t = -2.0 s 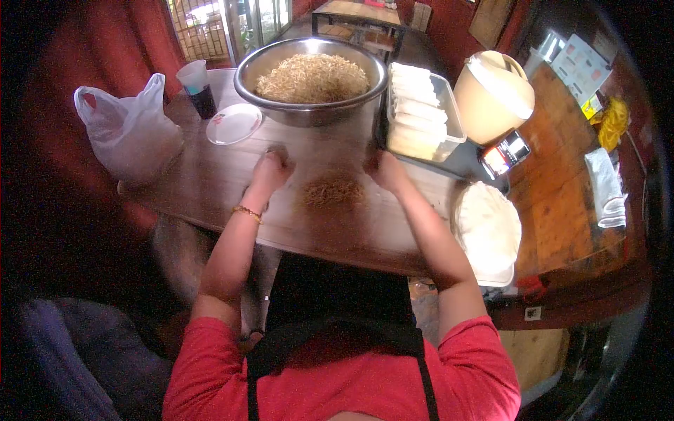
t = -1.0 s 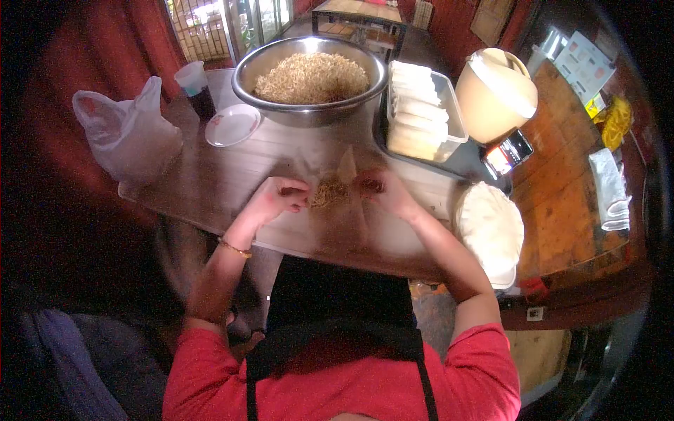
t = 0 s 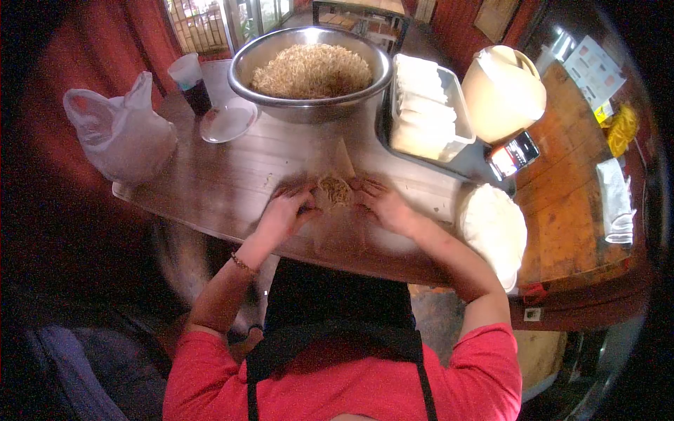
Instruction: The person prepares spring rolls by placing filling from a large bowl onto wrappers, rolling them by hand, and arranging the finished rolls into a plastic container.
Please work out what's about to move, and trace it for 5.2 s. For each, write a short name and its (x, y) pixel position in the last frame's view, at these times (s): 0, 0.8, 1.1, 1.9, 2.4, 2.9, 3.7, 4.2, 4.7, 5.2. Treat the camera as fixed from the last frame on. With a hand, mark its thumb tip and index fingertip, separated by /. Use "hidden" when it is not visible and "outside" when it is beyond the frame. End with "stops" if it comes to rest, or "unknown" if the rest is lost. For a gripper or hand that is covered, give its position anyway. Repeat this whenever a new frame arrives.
spring roll wrapper: (337, 198) (340, 191) (336, 187) (340, 186) (335, 178) (327, 178) (334, 173) (335, 174) (336, 181) (336, 174)
left hand: (317, 211)/(309, 203) (315, 213)/(316, 200) (314, 210)/(315, 198) (314, 213)/(319, 197) (312, 180)/(315, 166) (312, 180)/(308, 156) (316, 192)/(319, 185) (323, 171)/(320, 167) (332, 195)/(329, 181) (326, 189)/(328, 174)
right hand: (362, 209)/(352, 186) (367, 218)/(357, 193) (363, 218)/(353, 193) (358, 207)/(349, 190) (344, 175)/(342, 161) (337, 182)/(334, 167) (349, 184)/(340, 173) (339, 172)/(336, 165) (337, 168)/(333, 159) (343, 183)/(337, 164)

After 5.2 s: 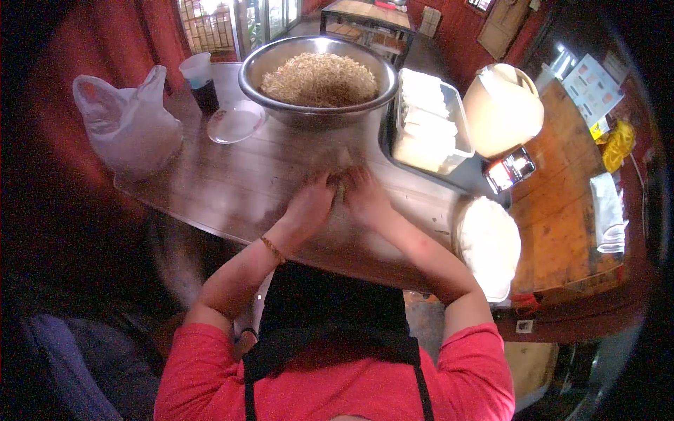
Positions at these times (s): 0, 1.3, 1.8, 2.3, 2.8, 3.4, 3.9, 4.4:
spring roll wrapper: (340, 181) (341, 166) (336, 162) (329, 158) (336, 161) (326, 160) (318, 83) (300, 78)
left hand: (329, 195)/(332, 180) (321, 172)/(318, 163) (326, 168)/(325, 140) (325, 166)/(323, 137) (321, 172)/(325, 156) (316, 169)/(319, 136) (309, 87)/(312, 74) (315, 54)/(309, 49)
right hand: (346, 190)/(342, 171) (339, 141)/(325, 143) (357, 169)/(345, 154) (346, 172)/(332, 150) (343, 170)/(341, 147) (339, 166)/(336, 150) (325, 92)/(331, 67) (326, 64)/(339, 53)

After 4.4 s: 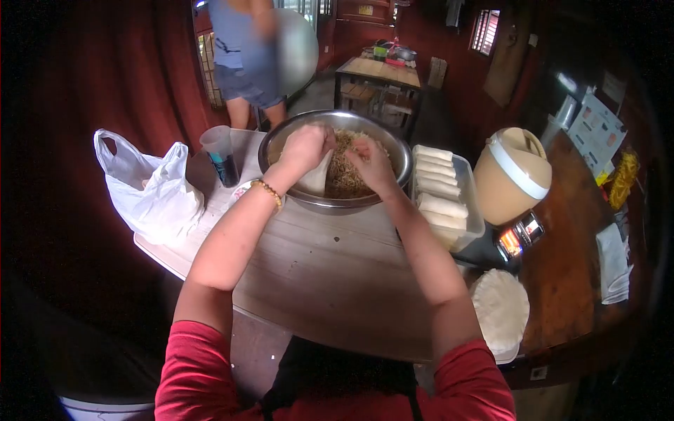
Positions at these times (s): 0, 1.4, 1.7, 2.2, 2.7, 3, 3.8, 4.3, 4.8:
spring roll wrapper: (318, 166) (283, 161) (263, 131) (128, 136) (115, 150) (118, 153) hidden hidden hidden
left hand: (332, 144)/(327, 137) (261, 125)/(262, 124) (284, 147)/(259, 113) (113, 125)/(109, 116) (102, 140)/(100, 134) (106, 143)/(104, 137) (202, 220)/(200, 191) (346, 335)/(358, 319) (367, 329)/(381, 309)
right hand: (343, 151)/(355, 138) (326, 122)/(329, 120) (278, 105)/(275, 104) (261, 251)/(258, 244) (315, 256)/(313, 248) (308, 216)/(303, 208) (367, 323)/(370, 314) (426, 335)/(434, 327) (420, 331)/(421, 331)

